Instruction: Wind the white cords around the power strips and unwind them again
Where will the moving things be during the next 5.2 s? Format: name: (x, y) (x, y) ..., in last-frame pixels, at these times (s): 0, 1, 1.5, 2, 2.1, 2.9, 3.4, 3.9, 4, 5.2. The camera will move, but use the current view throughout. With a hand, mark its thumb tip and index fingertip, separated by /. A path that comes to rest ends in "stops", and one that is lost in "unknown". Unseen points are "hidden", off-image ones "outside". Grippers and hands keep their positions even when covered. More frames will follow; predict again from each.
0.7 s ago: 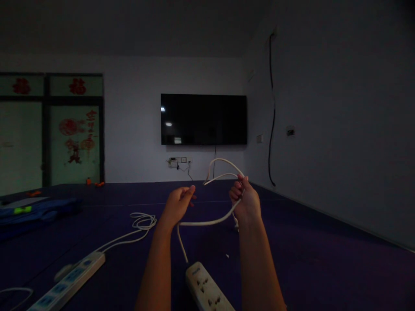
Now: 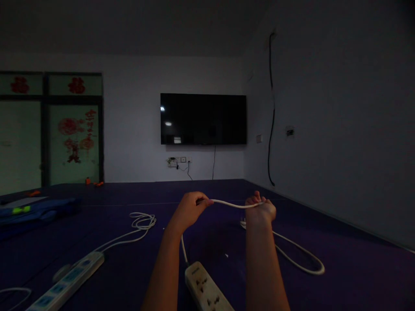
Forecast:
white Philips power strip with cord: (206, 288) (205, 288) (205, 288) (206, 288) (206, 288) (215, 283) (218, 279) (221, 274) (219, 265) (193, 243)
left hand: (214, 201)/(211, 209) (194, 185)/(193, 197) (197, 187)/(194, 197) (199, 187)/(196, 198) (199, 187)/(196, 196) (194, 214)/(195, 217) (204, 227)/(201, 227) (206, 214)/(203, 223) (203, 199)/(203, 210) (197, 186)/(197, 194)
right hand: (267, 195)/(265, 200) (228, 180)/(225, 192) (206, 181)/(207, 186) (202, 187)/(200, 188) (203, 186)/(201, 187) (219, 176)/(219, 177) (233, 171)/(234, 172) (259, 169)/(257, 171) (267, 171)/(264, 172) (201, 183)/(194, 179)

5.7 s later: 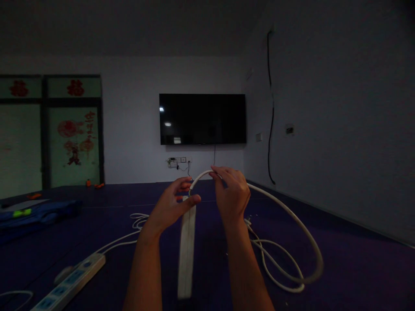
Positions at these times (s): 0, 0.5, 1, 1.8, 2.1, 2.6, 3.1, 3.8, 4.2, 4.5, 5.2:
white Philips power strip with cord: (187, 244) (205, 204) (206, 201) (171, 190) (163, 191) (168, 192) (175, 192) (167, 203) (181, 222) (189, 228) (185, 202)
left hand: (200, 197)/(194, 182) (214, 207)/(207, 193) (209, 197)/(207, 193) (170, 179)/(167, 179) (157, 181)/(159, 184) unknown
right hand: (212, 173)/(210, 168) (241, 170)/(241, 165) (245, 171)/(245, 166) (202, 193)/(199, 183) (189, 200)/(185, 187) (192, 202)/(184, 187) (190, 207)/(181, 201) (184, 200)/(179, 201) (191, 198)/(189, 198) (199, 195)/(200, 194) (197, 191)/(194, 194)

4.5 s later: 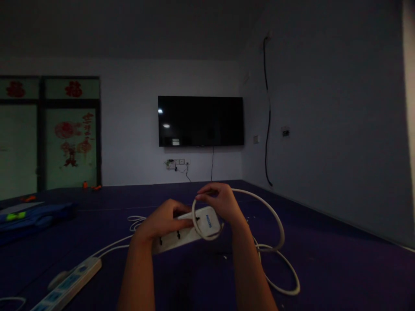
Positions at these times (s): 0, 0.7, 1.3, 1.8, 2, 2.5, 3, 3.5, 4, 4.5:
white Philips power strip with cord: (185, 230) (182, 204) (174, 197) (175, 196) (177, 196) (180, 197) (179, 196) (179, 196) (179, 197) (185, 193)
left hand: (195, 225)/(198, 222) (186, 195)/(176, 184) (176, 186)/(168, 179) (176, 186)/(168, 178) (180, 187)/(170, 177) (183, 188)/(174, 178) (181, 186)/(173, 176) (182, 187)/(175, 177) (182, 187)/(175, 176) (192, 202)/(181, 174)
right hand: (196, 197)/(198, 196) (194, 193)/(191, 196) (193, 193)/(190, 194) (191, 190)/(192, 192) (188, 187)/(193, 191) (189, 192)/(194, 196) (188, 191)/(191, 194) (189, 191)/(194, 194) (189, 192)/(194, 195) (196, 190)/(200, 192)

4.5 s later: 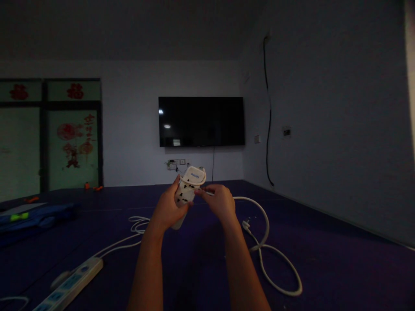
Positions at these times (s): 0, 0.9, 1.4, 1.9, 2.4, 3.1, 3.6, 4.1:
white Philips power strip with cord: (185, 194) (174, 182) (169, 183) (181, 198) (193, 214) (203, 227) (213, 222) (201, 193)
left hand: (192, 203)/(181, 175) (181, 196)/(162, 169) (174, 197)/(157, 171) (178, 213)/(177, 182) (186, 225)/(204, 197) (196, 245)/(214, 202) (210, 246)/(228, 195) (201, 214)/(198, 175)
right hand: (196, 190)/(200, 192) (198, 185)/(197, 192) (201, 197)/(199, 196) (196, 197)/(193, 197) (205, 198)/(206, 194) (213, 209)/(206, 195) (223, 199)/(218, 198) (202, 193)/(202, 194)

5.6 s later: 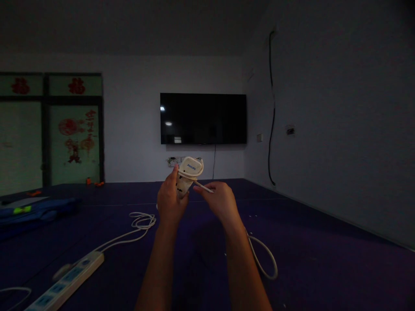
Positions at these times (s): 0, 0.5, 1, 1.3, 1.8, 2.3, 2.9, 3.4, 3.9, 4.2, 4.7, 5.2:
white Philips power strip with cord: (185, 180) (191, 181) (192, 187) (197, 183) (196, 181) (195, 178) (196, 176) (195, 174) (198, 172) (192, 171) (188, 180) (189, 184)
left hand: (187, 192)/(177, 165) (194, 193)/(188, 166) (192, 192)/(183, 175) (190, 191)/(187, 177) (188, 188)/(191, 176) (191, 191)/(188, 179) (195, 192)/(191, 177) (194, 190)/(190, 176) (198, 192)/(187, 168) (195, 197)/(183, 173) (169, 187)/(186, 188) (181, 191)/(190, 192)
right hand: (195, 187)/(201, 193) (201, 180)/(207, 195) (204, 179)/(210, 190) (208, 175)/(212, 187) (209, 175)/(209, 185) (203, 184)/(204, 177) (201, 185)/(200, 181) (190, 182)/(191, 181) (199, 177)/(196, 179) (194, 177)/(191, 178) (197, 177)/(195, 183) (196, 178)/(197, 185)

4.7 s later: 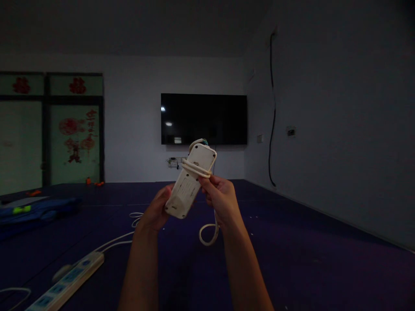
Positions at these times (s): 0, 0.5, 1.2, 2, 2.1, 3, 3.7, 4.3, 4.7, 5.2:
white Philips power strip with cord: (191, 181) (191, 184) (195, 182) (198, 178) (200, 177) (204, 176) (197, 173) stops
left hand: (171, 187)/(188, 189) (184, 192)/(192, 193) (200, 196)/(195, 195) (198, 192)/(194, 182) (198, 192)/(193, 179) (203, 197)/(194, 174) (197, 197)/(185, 178) (198, 194)/(185, 172) (200, 195)/(186, 169) (185, 183)/(188, 181)
right hand: (200, 177)/(198, 183) (199, 178)/(200, 185) (205, 178)/(205, 192) (199, 183)/(201, 184) (198, 183)/(201, 184) (200, 177)/(207, 167) (199, 179)/(204, 169) (201, 179)/(205, 181) (202, 177)/(204, 175) (204, 174)/(206, 173)

